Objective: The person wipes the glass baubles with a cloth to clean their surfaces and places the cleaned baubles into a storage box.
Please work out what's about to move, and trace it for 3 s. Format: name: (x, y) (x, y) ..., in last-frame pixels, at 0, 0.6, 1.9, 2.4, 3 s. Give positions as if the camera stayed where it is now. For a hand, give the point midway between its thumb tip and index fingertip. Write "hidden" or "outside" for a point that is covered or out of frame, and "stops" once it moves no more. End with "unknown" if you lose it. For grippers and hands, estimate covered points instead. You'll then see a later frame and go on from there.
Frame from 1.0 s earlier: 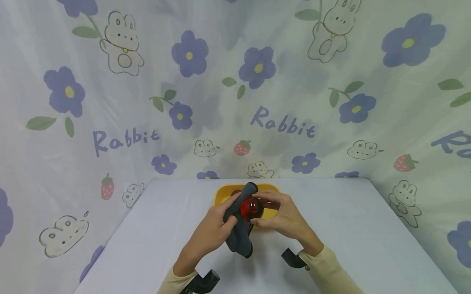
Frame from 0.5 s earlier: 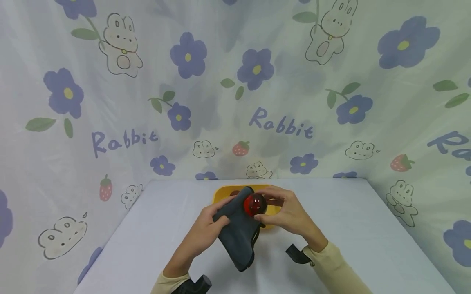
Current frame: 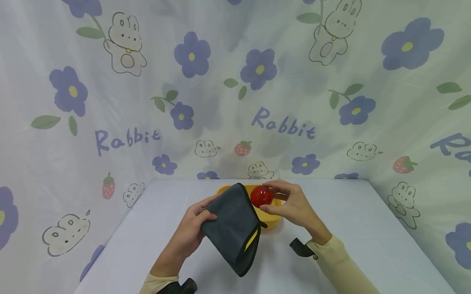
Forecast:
dark grey and yellow cloth: (235, 228) (223, 243) (208, 263) stops
left hand: (211, 207) (200, 223) (182, 250) (179, 253) (179, 254)

